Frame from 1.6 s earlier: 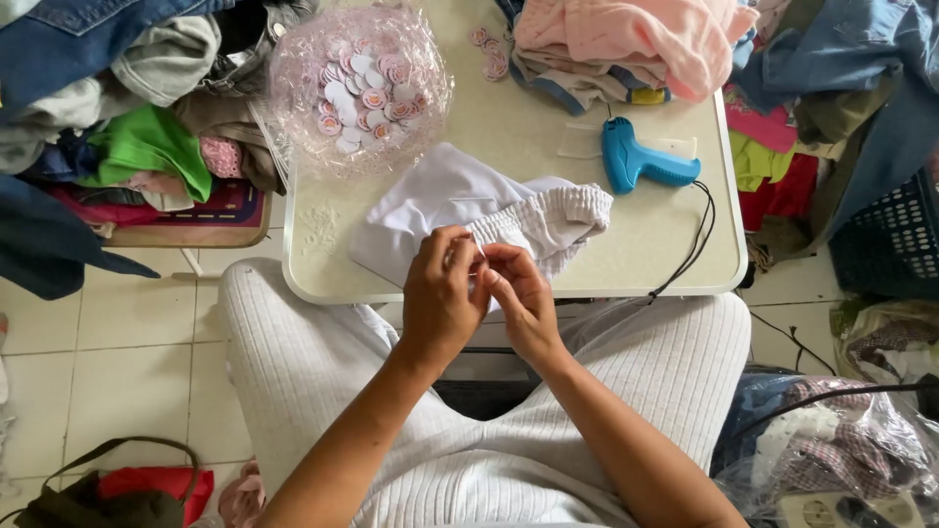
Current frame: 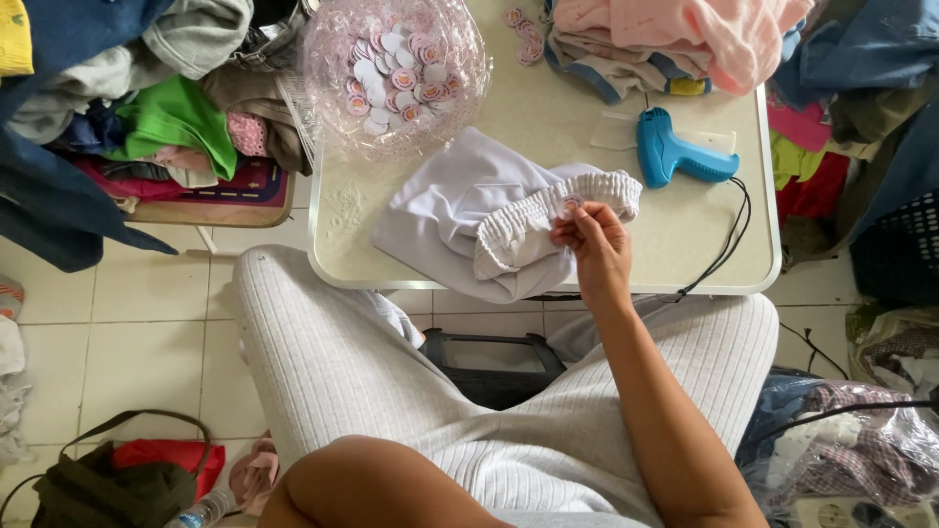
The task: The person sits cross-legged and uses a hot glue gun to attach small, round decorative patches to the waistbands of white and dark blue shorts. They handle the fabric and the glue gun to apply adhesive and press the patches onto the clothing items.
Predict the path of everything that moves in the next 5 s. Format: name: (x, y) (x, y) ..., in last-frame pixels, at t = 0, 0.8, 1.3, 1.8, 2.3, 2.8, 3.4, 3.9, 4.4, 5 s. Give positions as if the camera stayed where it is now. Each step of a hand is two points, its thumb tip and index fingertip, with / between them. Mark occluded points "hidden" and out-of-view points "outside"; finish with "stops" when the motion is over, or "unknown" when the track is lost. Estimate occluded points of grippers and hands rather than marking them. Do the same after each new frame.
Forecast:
small round tag: (572, 207) (641, 198) (640, 203) (646, 214) (652, 225) (651, 225) (657, 212) (661, 201) (593, 217) (587, 207)
left hand: outside (543, 219)/(555, 206) (532, 229)/(560, 212) (532, 234)/(558, 222) (515, 220)/(522, 217) (514, 215)/(520, 205) (499, 267)/(497, 200) (513, 270)/(490, 209) (529, 246)/(538, 217) (517, 244)/(498, 195)
right hand: (583, 209)/(579, 210) (650, 201)/(657, 201) (645, 207)/(650, 189) (577, 222)/(582, 209) (621, 218)/(626, 218) (615, 216)/(623, 215) (639, 202)/(645, 202) (641, 198)/(657, 180) (590, 221)/(591, 198) (588, 209)/(592, 190)

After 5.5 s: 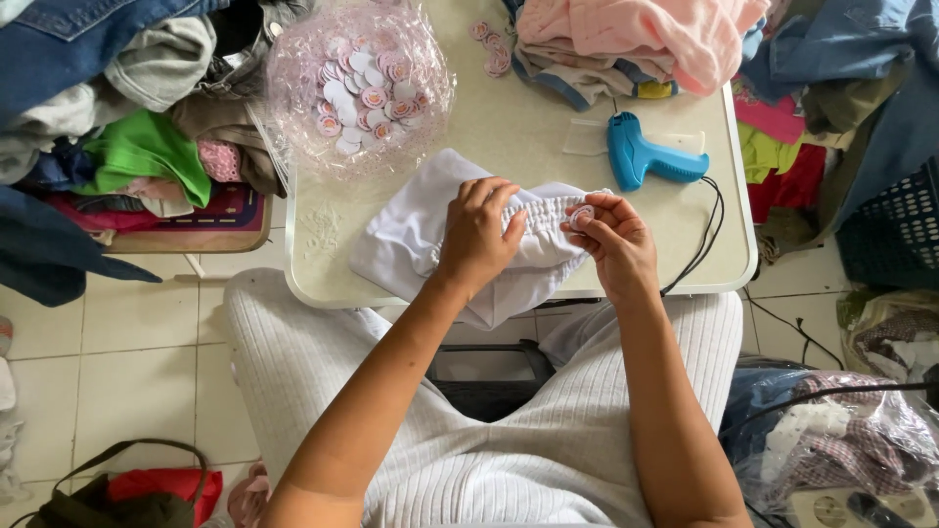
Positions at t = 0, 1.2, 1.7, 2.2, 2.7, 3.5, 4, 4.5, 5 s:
white shorts: (477, 238) (474, 246) (467, 251) (497, 238) (497, 239) (487, 237) (480, 232) (477, 235) (474, 237)
small round tag: (581, 217) (600, 225) hidden hidden hidden (618, 225) (544, 242) (524, 255) (524, 251)
left hand: (524, 214)/(517, 188) (477, 241)/(481, 236) (468, 247)/(467, 222) (457, 243)/(452, 237) (453, 225)/(452, 216) (481, 243)/(490, 223) (490, 258)/(498, 246) (488, 264)/(495, 252) (486, 264)/(495, 253)
right hand: (586, 217)/(592, 197) (596, 236)/(599, 209) (560, 228)/(564, 214) (642, 199)/(652, 205) (637, 200)/(648, 201) (621, 242)/(645, 188) (543, 243)/(538, 223) (527, 255)/(516, 241) (526, 262)/(526, 245)

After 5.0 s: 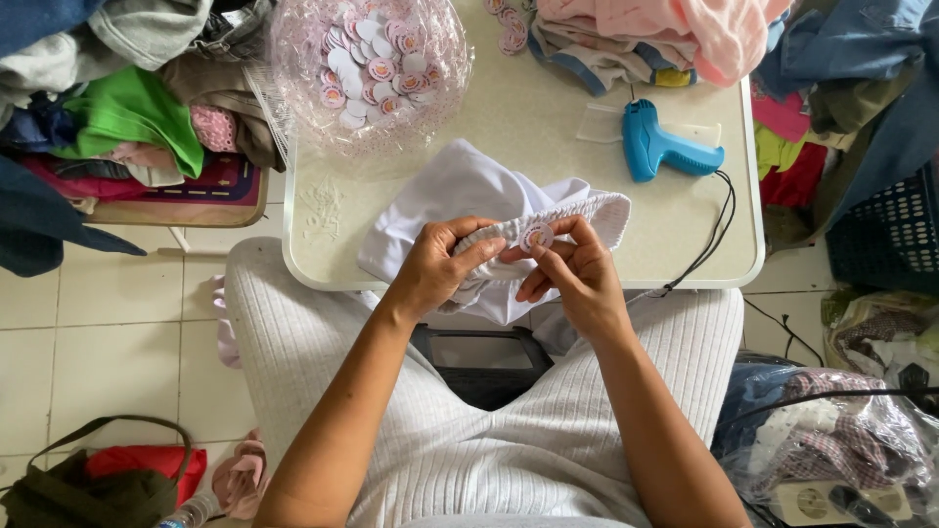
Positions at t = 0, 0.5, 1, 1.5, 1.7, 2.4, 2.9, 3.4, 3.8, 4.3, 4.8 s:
blue tagging gun: (657, 144) (657, 144) (657, 144) (657, 144) (657, 144) (657, 144) (650, 160) (628, 291) (547, 326) (538, 331) (540, 331)
small round tag: (537, 238) (545, 232) (525, 245) (524, 247) (525, 247) (510, 243) (498, 236) (502, 236) (506, 245) (512, 250) (511, 254)
left hand: (500, 248)/(509, 238) (500, 246)/(510, 237) (501, 244)/(511, 235) (507, 250)/(519, 242) (515, 257)/(522, 245) (495, 244)/(500, 241) (485, 237)/(489, 237) (488, 237)/(492, 238) (492, 247)/(497, 245) (497, 256)/(503, 247) (504, 260)/(509, 251)
right hand: (539, 248)/(539, 232) (551, 237)/(553, 239) (526, 252)/(535, 228) (523, 253)/(540, 233) (523, 254)/(541, 235) (667, 171)/(684, 119) (652, 197)/(677, 166) (606, 322)/(580, 290) (512, 344)/(524, 315) (506, 341)/(525, 329) (505, 338)/(527, 328)

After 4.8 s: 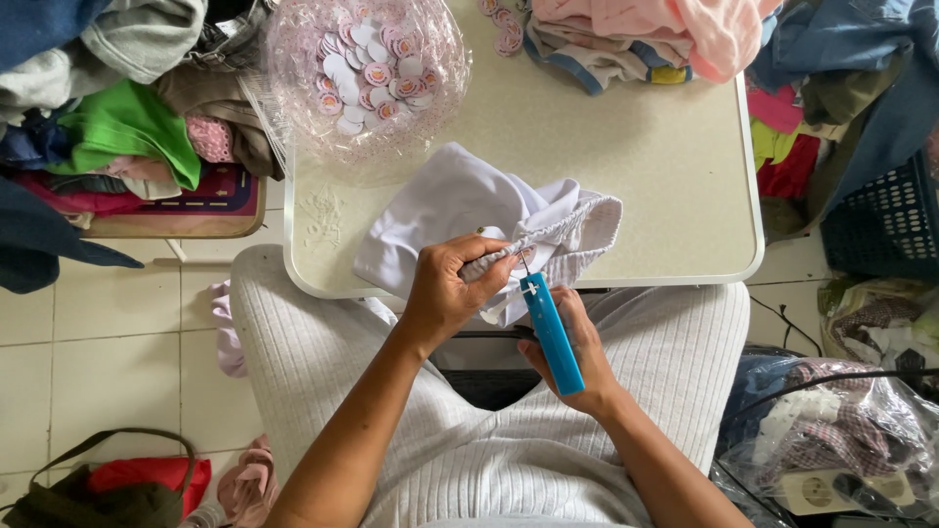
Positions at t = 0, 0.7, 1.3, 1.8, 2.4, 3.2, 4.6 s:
blue tagging gun: (550, 333) (544, 347) (553, 343) (577, 338) (577, 340) (577, 346) (564, 326)
small round tag: (516, 255) (516, 260) hidden hidden hidden (530, 312) hidden
left hand: (510, 261)/(515, 252) (509, 260)/(520, 249) (517, 272)/(524, 268) (524, 288)/(535, 284) (526, 298)/(531, 292) (529, 302)/(535, 295) (489, 260)/(500, 248)
right hand: (513, 340)/(534, 329) (513, 336)/(529, 316) (515, 339)/(532, 321) (540, 357)/(530, 322) (542, 360)/(526, 331) (551, 370)/(521, 330) (518, 327)/(524, 322)

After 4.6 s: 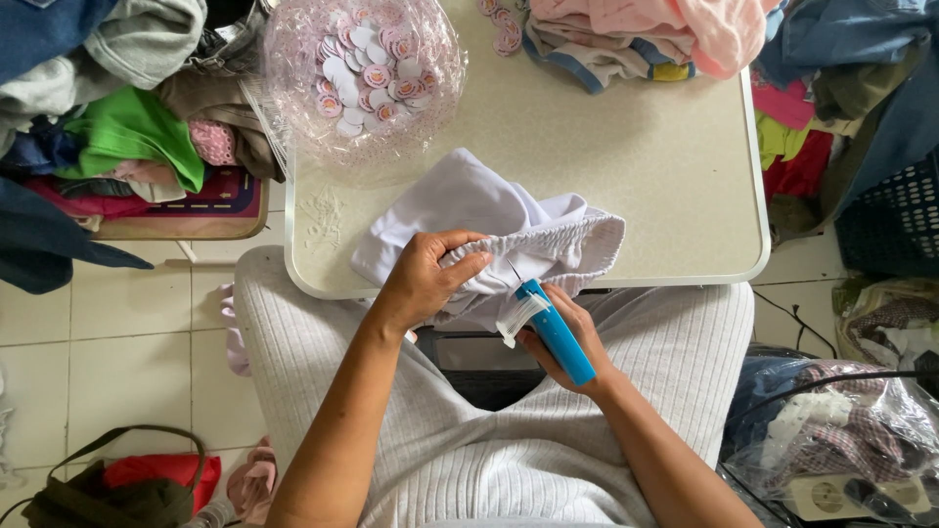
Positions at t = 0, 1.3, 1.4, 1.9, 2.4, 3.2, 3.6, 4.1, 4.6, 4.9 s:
left hand: (485, 263)/(497, 250) (492, 266)/(499, 244) (492, 268)/(499, 245) (487, 267)/(499, 248) (488, 269)/(506, 255) (464, 251)/(487, 238) (474, 258)/(492, 234) (519, 382)/(557, 371) outside/(597, 521) (520, 359)/(548, 344)

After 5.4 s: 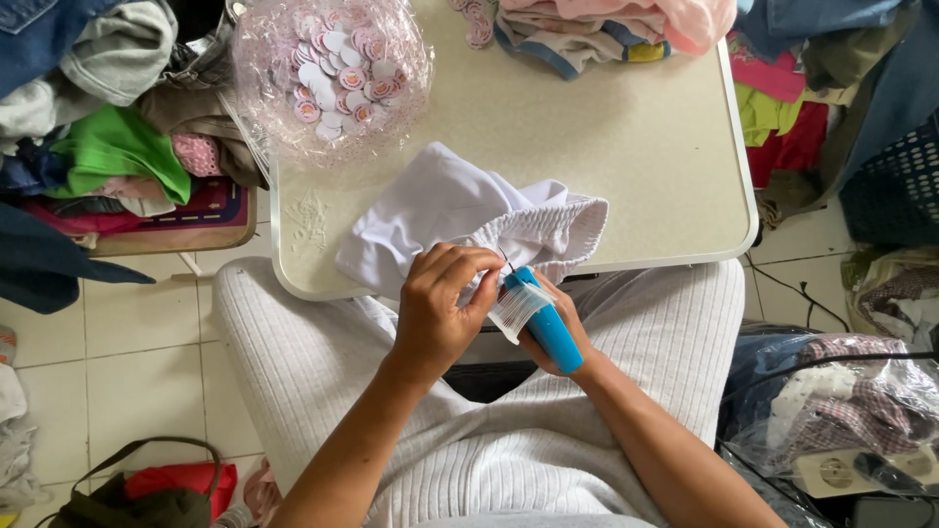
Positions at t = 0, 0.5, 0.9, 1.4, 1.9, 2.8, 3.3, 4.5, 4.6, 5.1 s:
blue tagging gun: (543, 320) (543, 319) (537, 318) (531, 319) (531, 322) (529, 321) (529, 325) (528, 337) (530, 337) (542, 341)
left hand: (498, 269)/(505, 266) (474, 254)/(476, 234) (469, 258)/(468, 247) (465, 262)/(475, 245) (466, 266)/(475, 249) (471, 270)/(482, 258) (461, 261)/(480, 258) (481, 277)/(486, 277) (480, 281)/(484, 281) (497, 298)/(497, 301)
right hand: (510, 321)/(504, 304) (509, 321)/(502, 305) (501, 319)/(501, 305) (491, 319)/(500, 308) (491, 321)/(499, 310) (491, 322)/(500, 313) (489, 322)/(501, 315) (500, 340)/(498, 320) (501, 342)/(499, 322) (512, 347)/(510, 323)

